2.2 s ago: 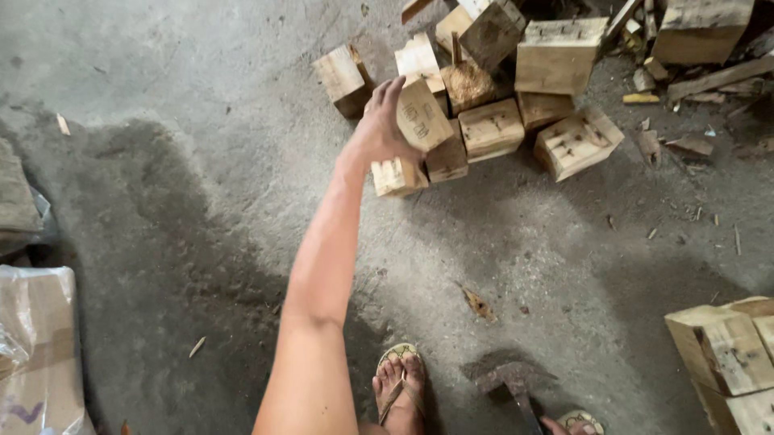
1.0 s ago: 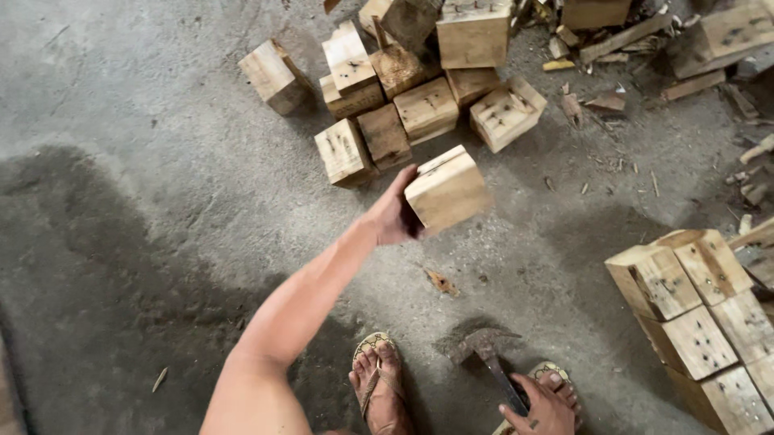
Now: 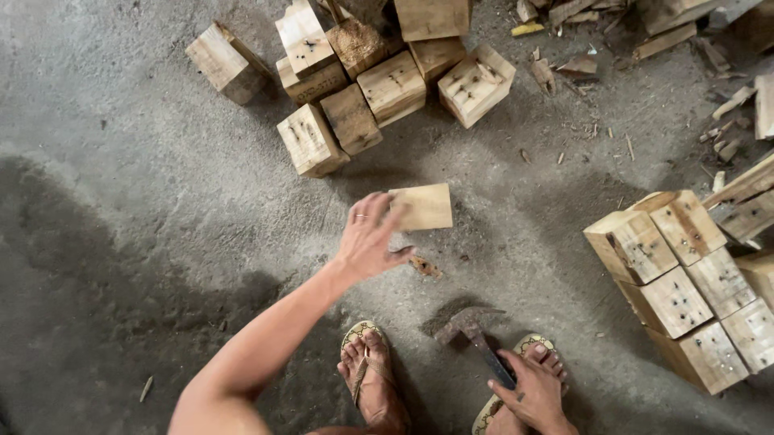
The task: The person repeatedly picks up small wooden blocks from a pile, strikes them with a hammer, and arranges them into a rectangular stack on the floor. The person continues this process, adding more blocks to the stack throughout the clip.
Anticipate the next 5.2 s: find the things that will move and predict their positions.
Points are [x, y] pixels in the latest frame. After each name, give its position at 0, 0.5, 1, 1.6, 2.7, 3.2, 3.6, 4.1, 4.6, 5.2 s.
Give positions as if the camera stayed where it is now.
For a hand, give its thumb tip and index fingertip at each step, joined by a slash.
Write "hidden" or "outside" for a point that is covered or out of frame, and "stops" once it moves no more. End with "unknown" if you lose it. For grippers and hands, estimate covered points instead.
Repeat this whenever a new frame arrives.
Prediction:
claw hammer: [479, 341] [491, 345] [563, 276] [547, 238] [572, 249] [580, 250] [512, 248] [521, 250] [507, 238] [537, 238]
pale wooden block with dark crack: [421, 207] [419, 159] [476, 215] [477, 217] [479, 219] [480, 214] [481, 213] [485, 214] [484, 213] [491, 218]
left hand: [406, 244]/[404, 205] [413, 197]/[401, 140] [465, 246]/[453, 190] [464, 249]/[451, 196] [465, 252]/[452, 196] [468, 245]/[451, 189] [471, 249]/[456, 197] [475, 246]/[458, 193] stops
right hand: [494, 383]/[503, 348] [491, 362]/[492, 364] [546, 301]/[560, 299] [537, 260]/[552, 261] [551, 269]/[563, 271] [561, 278]/[571, 275] [507, 273]/[528, 267] [511, 271]/[531, 267] [513, 265]/[535, 255] [524, 256]/[546, 263]

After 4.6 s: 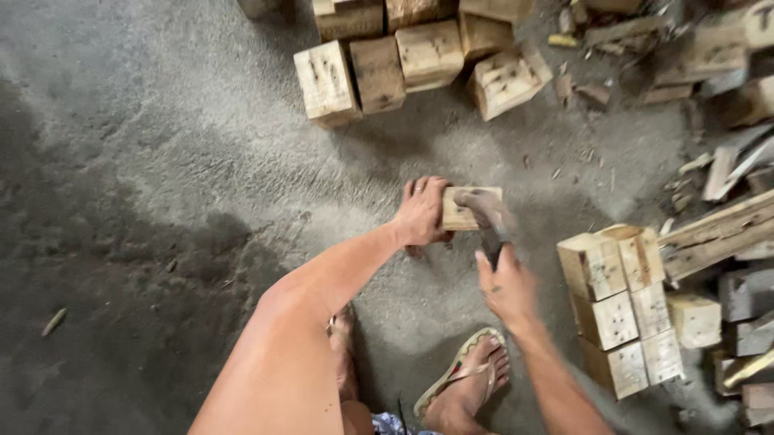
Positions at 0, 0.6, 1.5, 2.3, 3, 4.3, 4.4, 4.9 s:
claw hammer: [491, 237] [514, 242] [484, 342] [481, 342] [482, 342] [479, 340] stops
pale wooden block with dark crack: [470, 208] [474, 214] [446, 232] [441, 214] [447, 196] [445, 202] [449, 204] [503, 176]
left hand: [451, 235]/[452, 181] [449, 238]/[455, 183] [416, 253]/[427, 206] [410, 234]/[432, 178] [425, 188]/[421, 170] [406, 218]/[440, 161] [410, 218]/[453, 173] [465, 183]/[502, 152]
right hand: [493, 263]/[512, 258] [500, 257]/[515, 267] [469, 354]/[479, 350] [466, 354]/[477, 354] [466, 354]/[475, 354] [464, 355]/[472, 352] [463, 356]/[471, 352] [464, 346]/[469, 342]

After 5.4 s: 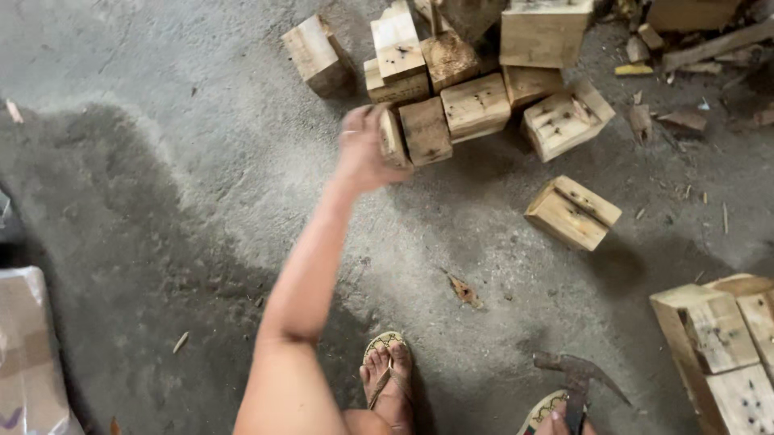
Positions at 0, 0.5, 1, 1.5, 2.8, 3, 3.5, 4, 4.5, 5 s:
claw hammer: [577, 393] [573, 404] [558, 398] [559, 401] [579, 394] [571, 392] [568, 393] [590, 368] outside outside
pale wooden block with nails: [389, 138] [393, 189] [460, 196] [516, 195] [484, 232] [485, 211] [537, 193] [554, 203] stops
left hand: [409, 179]/[384, 115] [390, 214]/[378, 160] [430, 186]/[452, 179] [485, 203]/[537, 169] [469, 248]/[465, 200] [458, 199]/[472, 199] [504, 227]/[511, 156] [519, 227]/[529, 161] stops
right hand: [548, 390]/[554, 385] [552, 416]/[558, 409] [542, 414]/[549, 410] [541, 413]/[548, 413] [557, 410]/[561, 411] [554, 410]/[558, 405] [549, 406]/[554, 404] [577, 385]/[580, 385] [701, 326]/[719, 299] [767, 342]/[772, 324]

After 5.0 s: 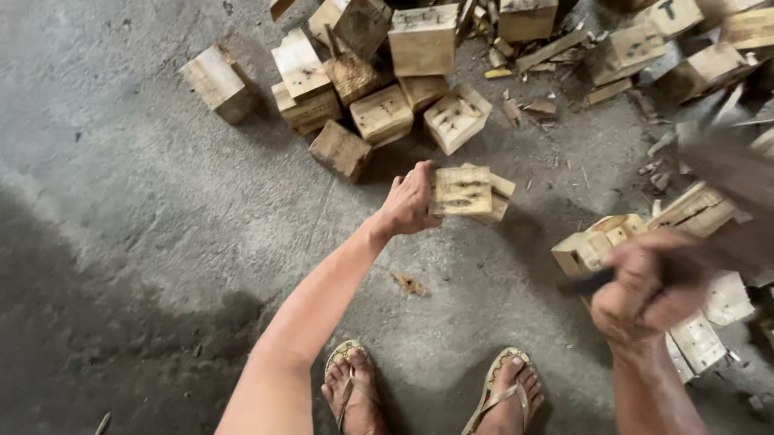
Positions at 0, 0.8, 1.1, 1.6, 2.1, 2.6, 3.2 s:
claw hammer: [689, 248] [529, 286] [508, 291] [630, 301] [505, 257] [477, 258] [471, 265]
pale wooden block with nails: [461, 191] [407, 238] [407, 225] [427, 242] [428, 241] [431, 241] [430, 231]
left hand: [439, 223]/[434, 166] [380, 207]/[365, 219] [394, 252]/[357, 195] [418, 271]/[400, 224] [409, 269]/[400, 222] [409, 274]/[399, 223] [421, 259]/[401, 212]
right hand: [618, 255]/[619, 243] [521, 308]/[519, 323] [502, 310]/[503, 323] [574, 310]/[568, 299] [489, 274]/[498, 279] [470, 283]/[487, 279] [469, 284]/[484, 281]

